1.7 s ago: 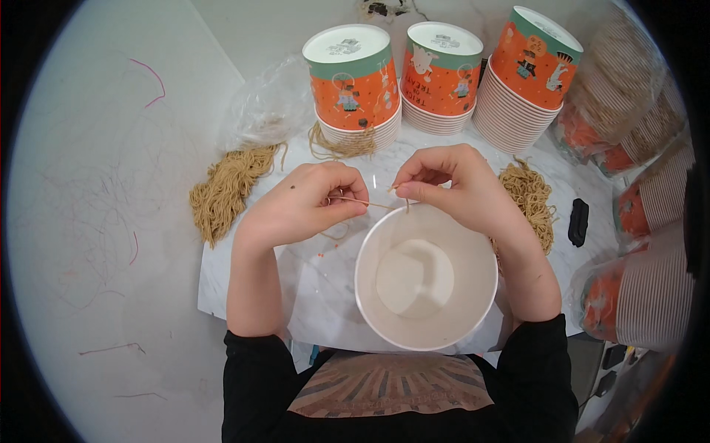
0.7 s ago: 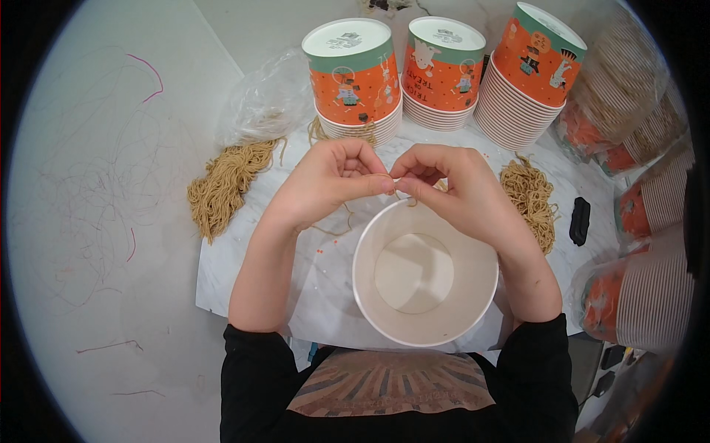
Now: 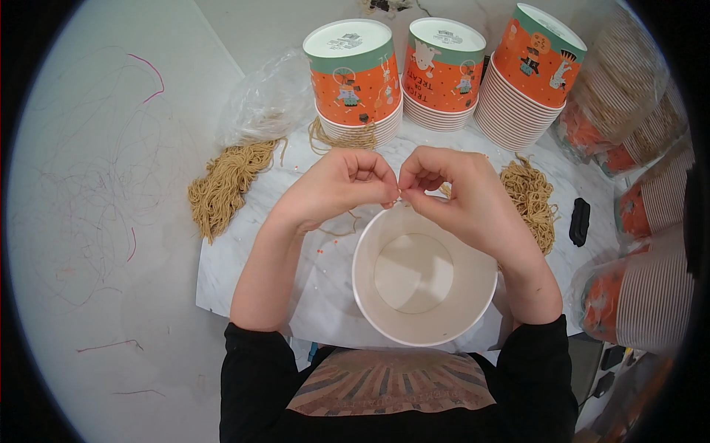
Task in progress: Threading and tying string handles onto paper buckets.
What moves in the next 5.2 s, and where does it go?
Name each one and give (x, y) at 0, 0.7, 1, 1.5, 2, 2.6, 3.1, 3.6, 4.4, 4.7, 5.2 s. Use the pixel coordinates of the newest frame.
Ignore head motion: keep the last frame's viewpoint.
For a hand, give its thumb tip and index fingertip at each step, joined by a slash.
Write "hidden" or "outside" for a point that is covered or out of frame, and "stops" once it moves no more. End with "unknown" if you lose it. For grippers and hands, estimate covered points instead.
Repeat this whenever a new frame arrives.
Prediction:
orange paper bucket with white interior: (425, 271) (423, 272) (422, 272) (420, 275) (416, 264) (411, 256) (409, 259) (412, 255) stops
length of tan twine: (355, 220) (358, 218) (358, 218) (353, 220) (402, 183) (408, 169) (408, 170) (409, 170) (402, 167) (404, 165) (407, 175)
left hand: (391, 194)/(393, 193) (393, 175)/(385, 181) (390, 178)/(388, 181) (389, 193)/(391, 184) (395, 170)/(396, 165) (401, 159)/(400, 150) (401, 162)/(400, 154) (402, 162)/(401, 152) (393, 168)/(391, 159) (380, 176)/(393, 168) (396, 167)/(398, 169)
right hand: (408, 196)/(412, 184) (402, 189)/(406, 186) (406, 193)/(409, 186) (408, 204)/(408, 197) (415, 181)/(418, 174) (415, 162)/(422, 156) (415, 163)/(421, 159) (414, 165)/(420, 163) (408, 164)/(411, 167) (409, 161)/(409, 165) (407, 167)/(408, 166)

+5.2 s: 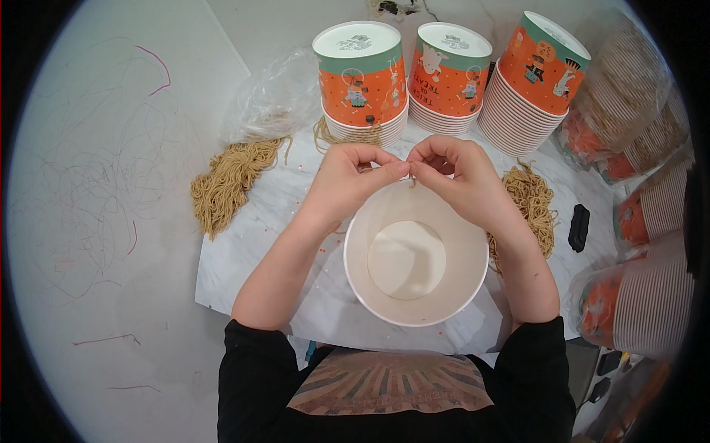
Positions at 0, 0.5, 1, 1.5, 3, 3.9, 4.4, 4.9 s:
orange paper bucket with white interior: (415, 253) (414, 256) (410, 264) (403, 269) (395, 274) (397, 270) stops
length of tan twine: (412, 177) (397, 175) (393, 177) (399, 179) (377, 174) (391, 179) (385, 179) (366, 172)
left hand: (401, 169)/(403, 171) (388, 165)/(391, 168) (380, 168)/(377, 169) (391, 172)/(385, 166) (377, 169)/(370, 170) (381, 165)/(380, 164) (376, 172)/(378, 162) (346, 156)/(345, 146)
right hand: (412, 169)/(413, 168) (410, 182)/(419, 176) (415, 192)/(418, 187) (417, 198)/(425, 192) (484, 247)/(486, 245) (394, 168)/(390, 176) (394, 177)/(391, 184) (397, 185)/(394, 191)

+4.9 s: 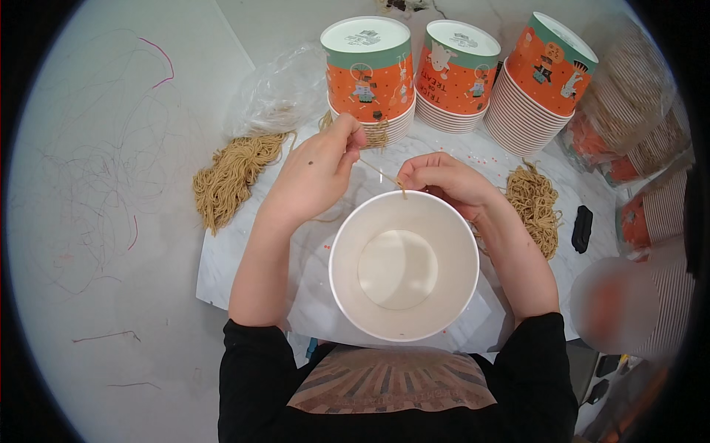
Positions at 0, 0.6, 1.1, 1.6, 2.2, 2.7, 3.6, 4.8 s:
orange paper bucket with white interior: (404, 266) (396, 292) (397, 273) (378, 249) (362, 194) (356, 194) (356, 194) (402, 207)
length of tan twine: (375, 168) (390, 173) (420, 159) (466, 145) (455, 173) (426, 194) (413, 195) (414, 188)
left hand: (354, 151)/(354, 142) (379, 162)/(379, 151) (402, 221)/(396, 191) (354, 191)/(354, 181) (341, 154)/(335, 141) (413, 196)/(416, 180) (396, 215)/(393, 199) (400, 228)/(406, 184)
right hand: (405, 182)/(402, 188) (394, 190)/(385, 211) (430, 133)/(419, 144) (588, 108)/(587, 103) (496, 146)/(492, 158) (437, 197)/(438, 202) (433, 196)/(438, 190) (424, 196)/(434, 185)

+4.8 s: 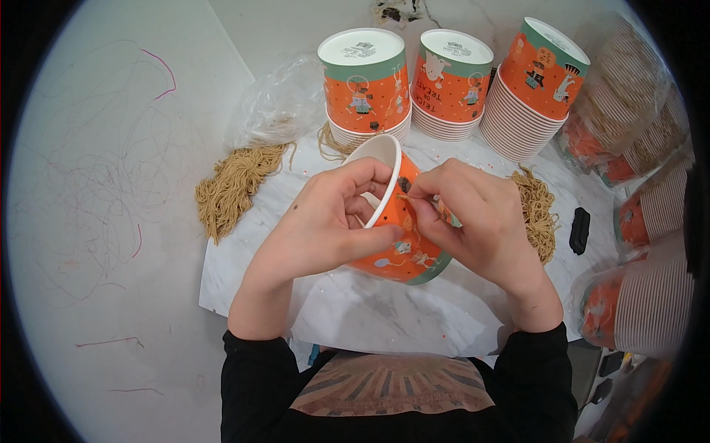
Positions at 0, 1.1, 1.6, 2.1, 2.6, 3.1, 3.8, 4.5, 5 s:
orange paper bucket with white interior: (397, 216) (397, 223) (407, 282) (434, 289) (420, 279) (418, 280) (418, 280) (416, 280) (412, 276)
length of tan twine: (408, 197) (412, 186) (413, 204) (415, 214) (372, 230) (365, 274) (367, 268) (355, 266) (367, 264)
left hand: (396, 236)/(401, 193) (386, 200)/(382, 196) (396, 211)/(392, 207) (407, 218)/(400, 216) (384, 189)/(385, 160) (378, 205)/(381, 178) (397, 201)/(393, 192) (379, 214)/(377, 206) (392, 201)/(386, 199)
right hand: (418, 205)/(427, 194) (433, 191)/(433, 178) (434, 201)/(431, 197) (425, 220)/(427, 210) (419, 212)/(421, 204) (419, 209)/(420, 201) (421, 189)/(419, 186) (415, 190)/(416, 188) (412, 195)/(412, 188)

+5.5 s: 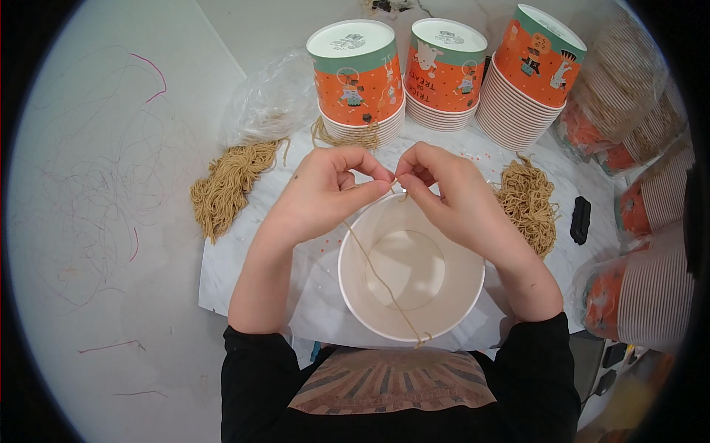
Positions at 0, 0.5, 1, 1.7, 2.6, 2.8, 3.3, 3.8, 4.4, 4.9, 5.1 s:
orange paper bucket with white interior: (412, 267) (410, 267) (413, 275) (413, 277) (410, 264) (411, 263) (415, 256) (430, 254) stops
length of tan twine: (364, 253) (364, 253) (363, 254) (366, 256) (368, 253) (369, 253) (378, 249) (384, 256) (374, 256) stops
left hand: (382, 190)/(379, 187) (388, 192)/(387, 179) (387, 193)/(388, 188) (388, 189)/(388, 188) (393, 174)/(397, 170) (390, 168)/(393, 164) (395, 163)/(398, 155) (408, 162)/(404, 153) (406, 161)/(403, 155) (403, 160)/(395, 153) (401, 161)/(395, 154)
right hand: (408, 181)/(410, 175) (403, 190)/(405, 179) (402, 207)/(412, 195) (402, 203)/(412, 196) (420, 190)/(416, 173) (419, 186)/(415, 172) (419, 178)/(415, 165) (425, 161)/(431, 157) (421, 165)/(428, 158) stops

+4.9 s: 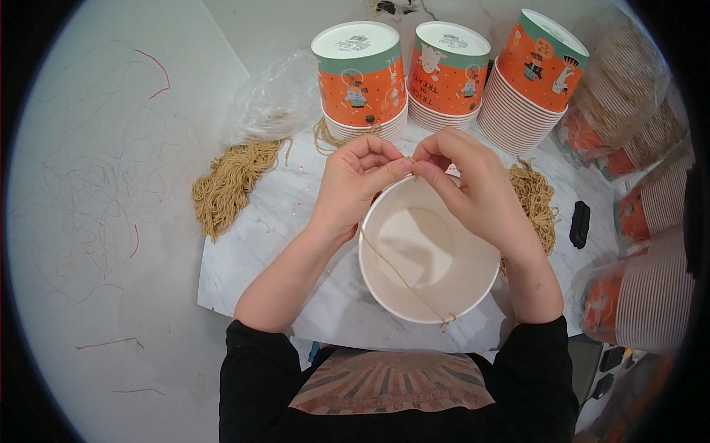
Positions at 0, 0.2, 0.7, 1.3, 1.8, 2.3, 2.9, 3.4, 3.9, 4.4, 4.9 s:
orange paper bucket with white interior: (429, 249) (429, 251) (422, 250) (418, 256) (419, 256) (416, 273) (415, 273) (414, 273) (416, 274) (410, 275) (405, 286)
length of tan twine: (378, 254) (377, 255) (373, 251) (375, 248) (376, 248) (379, 252) (375, 249) (374, 247) (381, 248) (359, 242) (359, 259)
left hand: (406, 162)/(398, 155) (404, 163)/(398, 156) (404, 173)/(404, 171) (395, 167)/(394, 173) (389, 170)/(389, 175) (396, 180)/(395, 181) (398, 178)/(393, 184) (394, 170)/(391, 176) (393, 173)/(383, 154) (353, 165)/(342, 151) (348, 193)/(348, 173)
right hand: (423, 169)/(430, 161) (422, 166)/(425, 162) (417, 167)/(420, 165) (415, 184)/(422, 176) (420, 187)/(423, 182) (415, 201)/(417, 201) (417, 172)/(423, 181) (400, 174)/(403, 183) (403, 178)/(402, 185) (409, 191)/(406, 196) (406, 199)/(404, 203)

